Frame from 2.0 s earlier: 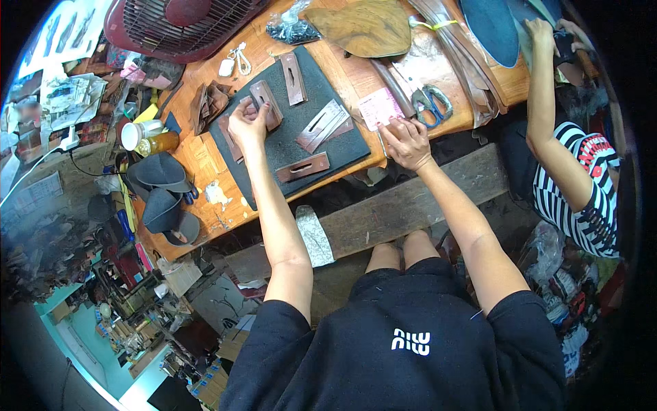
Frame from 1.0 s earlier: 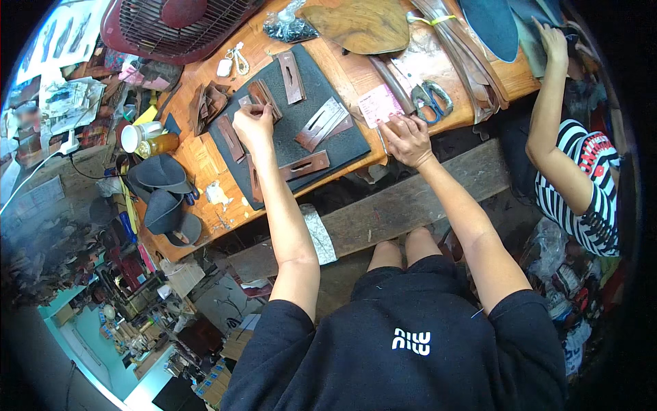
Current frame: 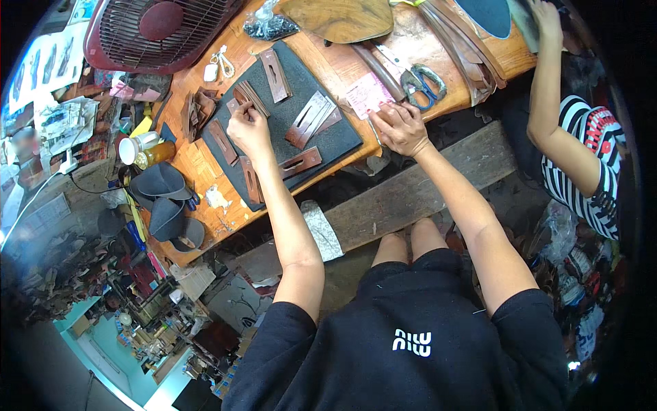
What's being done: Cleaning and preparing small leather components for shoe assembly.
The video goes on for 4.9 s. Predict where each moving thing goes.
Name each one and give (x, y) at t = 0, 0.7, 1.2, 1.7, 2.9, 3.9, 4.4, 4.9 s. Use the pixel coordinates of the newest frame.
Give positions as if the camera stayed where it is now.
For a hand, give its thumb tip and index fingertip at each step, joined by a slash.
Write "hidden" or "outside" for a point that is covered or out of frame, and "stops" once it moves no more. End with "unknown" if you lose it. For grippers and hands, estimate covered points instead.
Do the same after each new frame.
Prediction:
glossy brown slotted leather piece: (307, 118) (307, 118) (307, 118) (307, 118) (312, 113) (240, 101) (254, 96) (253, 97)
left hand: (252, 108)/(249, 103) (252, 110)/(251, 106) (259, 111)/(253, 106) (261, 108)/(252, 106) (316, 123)/(302, 118) (240, 106)/(232, 93) (250, 107)/(240, 101) (244, 106)/(240, 102)

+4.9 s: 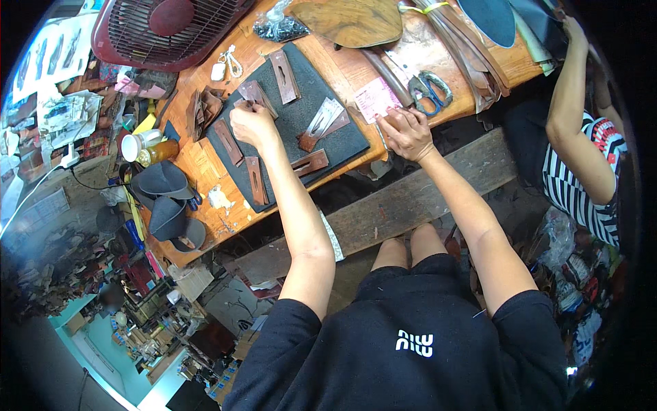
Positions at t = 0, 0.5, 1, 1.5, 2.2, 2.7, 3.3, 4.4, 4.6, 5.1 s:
left hand: (251, 107)/(246, 103) (247, 95)/(236, 99) (291, 78)/(279, 78) (281, 80)/(273, 77) (279, 80)/(275, 77) (282, 77)/(273, 76) (278, 78)/(275, 74) (277, 79)/(272, 74) (279, 78)/(271, 74) (285, 80)/(267, 72)

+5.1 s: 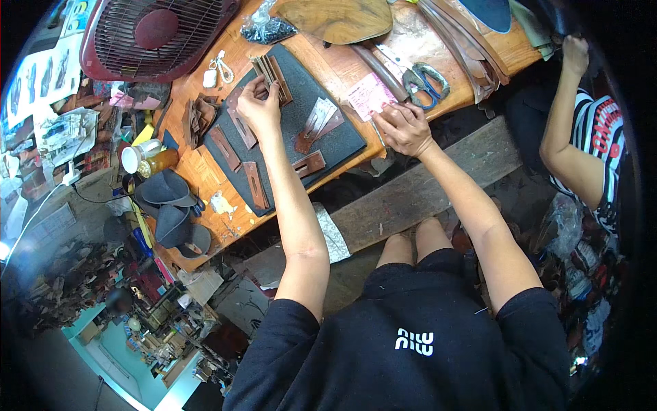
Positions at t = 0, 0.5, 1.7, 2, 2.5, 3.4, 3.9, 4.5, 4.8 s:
small bunch of glossy slotted leather pieces: (315, 124) (315, 124) (262, 72) (269, 73) (269, 79) stops
brown slotted leather piece: (332, 122) (332, 122) (332, 122) (332, 122) (332, 122) (324, 121) stops
left hand: (277, 82)/(259, 76) (288, 82)/(261, 71) (267, 71)/(260, 76) (271, 70)/(254, 71) (311, 174)/(301, 154) (325, 130)/(317, 116) (319, 118)/(313, 113) (320, 111)/(314, 110) (315, 118)/(314, 112)

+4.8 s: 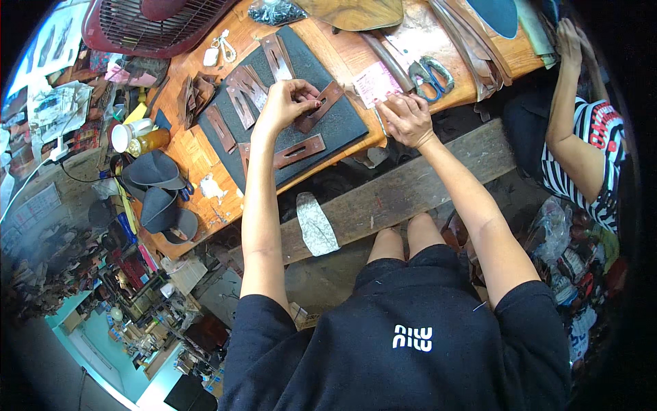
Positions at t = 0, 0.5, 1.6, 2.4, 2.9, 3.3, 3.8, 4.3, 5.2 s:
brown slotted leather piece: (319, 107) (299, 84) (276, 60) stops
stack of reddish-brown slotted leather pieces: (299, 151) (299, 151) (299, 151) (299, 151) (299, 151) (299, 151) (299, 149) (302, 149) (288, 136)
left hand: (316, 102)/(315, 97) (289, 81)/(288, 71) (270, 58)/(259, 52) (395, 96)/(396, 83) (375, 83)/(386, 66) (356, 155)/(358, 140) (299, 160)/(291, 143) (299, 160)/(289, 147) (291, 139)/(278, 131)

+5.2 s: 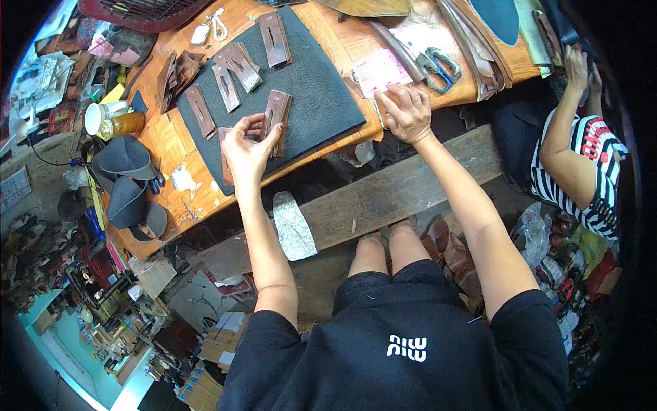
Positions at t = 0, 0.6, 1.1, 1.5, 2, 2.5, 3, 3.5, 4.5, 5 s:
left hand: (279, 125)/(265, 117) (269, 123)/(259, 119) (270, 126)/(259, 121) (273, 127)/(260, 120) (275, 127)/(259, 119) (272, 126)/(260, 119) (272, 125)/(259, 118) (285, 127)/(265, 119) (228, 158)/(217, 157) (277, 127)/(263, 122)

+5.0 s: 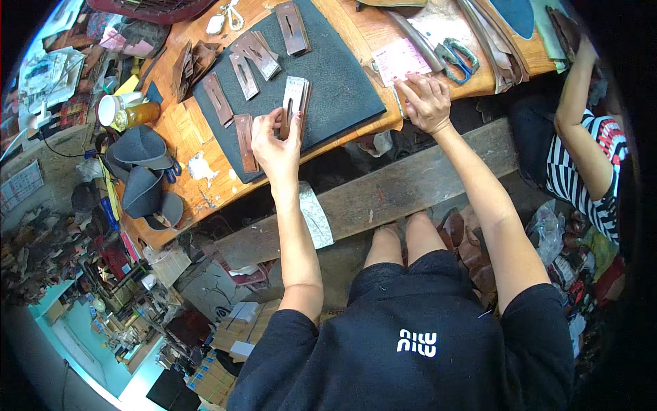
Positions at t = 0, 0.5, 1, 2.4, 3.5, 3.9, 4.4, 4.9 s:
left hand: (296, 115)/(282, 109) (303, 117)/(282, 110) (304, 118)/(283, 113) (253, 140)/(237, 145) (254, 144)/(242, 147) (242, 147)/(242, 145) (252, 138)/(233, 137) (395, 69)/(395, 49)

